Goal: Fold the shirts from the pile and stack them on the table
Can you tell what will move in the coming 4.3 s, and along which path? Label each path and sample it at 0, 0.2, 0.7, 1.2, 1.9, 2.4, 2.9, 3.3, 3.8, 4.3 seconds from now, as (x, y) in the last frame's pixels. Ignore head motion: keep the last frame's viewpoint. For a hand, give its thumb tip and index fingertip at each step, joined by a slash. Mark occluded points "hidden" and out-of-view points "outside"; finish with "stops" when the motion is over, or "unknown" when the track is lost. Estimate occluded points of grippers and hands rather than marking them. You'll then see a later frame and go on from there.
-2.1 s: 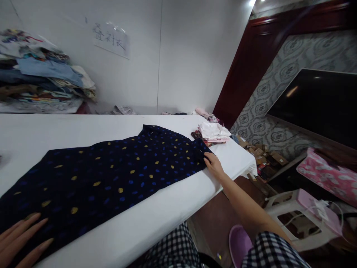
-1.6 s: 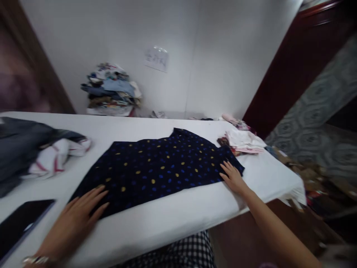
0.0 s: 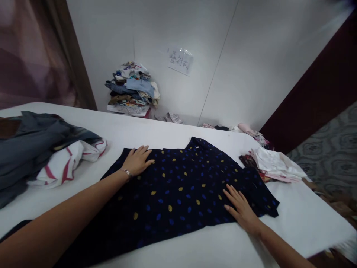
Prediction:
left hand: (151, 159)/(150, 151) (152, 163)/(149, 154) (151, 161)/(148, 154) (151, 161)/(148, 154) (148, 151)/(149, 147) (143, 154)/(144, 153) (136, 188)/(141, 190) (129, 190)/(134, 192) (132, 192)/(135, 190) (138, 193)/(133, 191)
right hand: (226, 207)/(223, 191) (224, 177)/(218, 174) (191, 147)/(186, 146) (224, 125)/(222, 123) (232, 143)/(235, 144) (267, 150)/(272, 150) (288, 206)/(293, 205) (280, 219)/(283, 224) (252, 180)/(251, 173) (242, 172)/(240, 174)

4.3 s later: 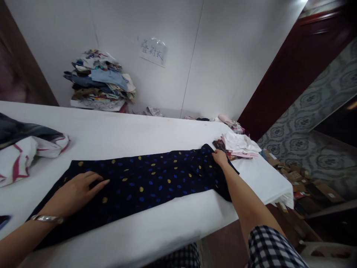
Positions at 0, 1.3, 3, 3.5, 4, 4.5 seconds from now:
navy shirt with blue and yellow dots: (151, 177) (152, 181) (144, 179) (144, 180) (145, 179) (139, 186)
left hand: (107, 182)/(104, 182) (120, 169)/(119, 163) unknown
right hand: (212, 155)/(212, 156) (212, 152)/(213, 149) (231, 186)/(231, 182) (236, 181)/(234, 180) (226, 173)/(226, 175) (199, 187)/(190, 186)

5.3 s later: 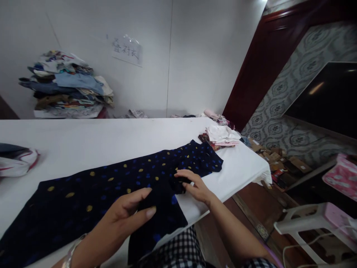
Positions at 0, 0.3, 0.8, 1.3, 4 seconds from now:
navy shirt with blue and yellow dots: (131, 190) (133, 182) (141, 181) (145, 179) (145, 180)
left hand: (153, 211)/(161, 204) (165, 215)/(159, 227) (64, 171)/(78, 180) (90, 173)/(86, 176) (57, 191)/(53, 196)
right hand: (184, 184)/(177, 175) (191, 168)/(178, 162) (192, 157)/(186, 154) (191, 157)/(187, 156) (184, 157)/(185, 152)

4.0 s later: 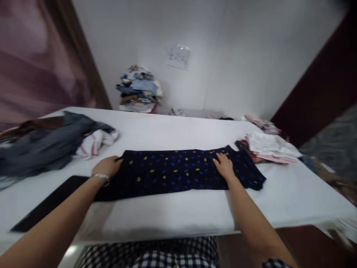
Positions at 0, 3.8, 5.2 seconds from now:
right hand: (214, 159)/(216, 154) (206, 160)/(205, 153) (206, 163)/(202, 160)

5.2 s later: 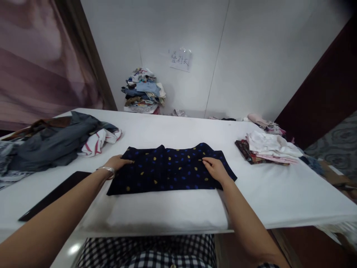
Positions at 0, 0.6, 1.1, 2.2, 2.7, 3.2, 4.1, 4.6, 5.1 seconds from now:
navy shirt with blue and yellow dots: (172, 169) (176, 167) (172, 168) (190, 167) (191, 165) (191, 165) (191, 162) (185, 132) (170, 177)
left hand: (136, 160)/(130, 159) (134, 165)/(128, 162) (133, 158)/(130, 159) (174, 163)/(172, 153) (185, 170)/(182, 159) (185, 162)/(182, 157) (198, 146)/(194, 147) (167, 126)/(169, 123) (147, 181)/(152, 178)
right hand: (205, 161)/(201, 159) (148, 168)/(152, 153) (148, 171)/(152, 160) (193, 162)/(192, 160) (193, 167)/(200, 156) (199, 186)/(201, 177) (197, 174)/(198, 176) (209, 151)/(212, 148) (198, 192)/(199, 175)

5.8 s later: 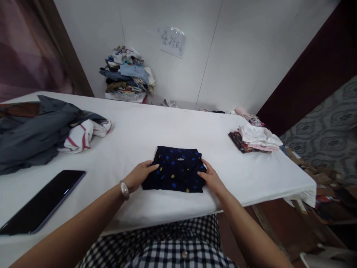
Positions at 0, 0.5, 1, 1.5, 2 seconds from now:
navy shirt with blue and yellow dots: (176, 170) (177, 169) (176, 170) (176, 167) (168, 161)
left hand: (162, 163)/(160, 167) (164, 157)/(161, 158) (162, 161)/(157, 161) (167, 163)/(165, 161) (155, 157)/(158, 162)
right hand: (199, 171)/(202, 158) (198, 166)/(202, 153) (198, 173)/(204, 158) (195, 166)/(201, 151) (190, 160)/(196, 149)

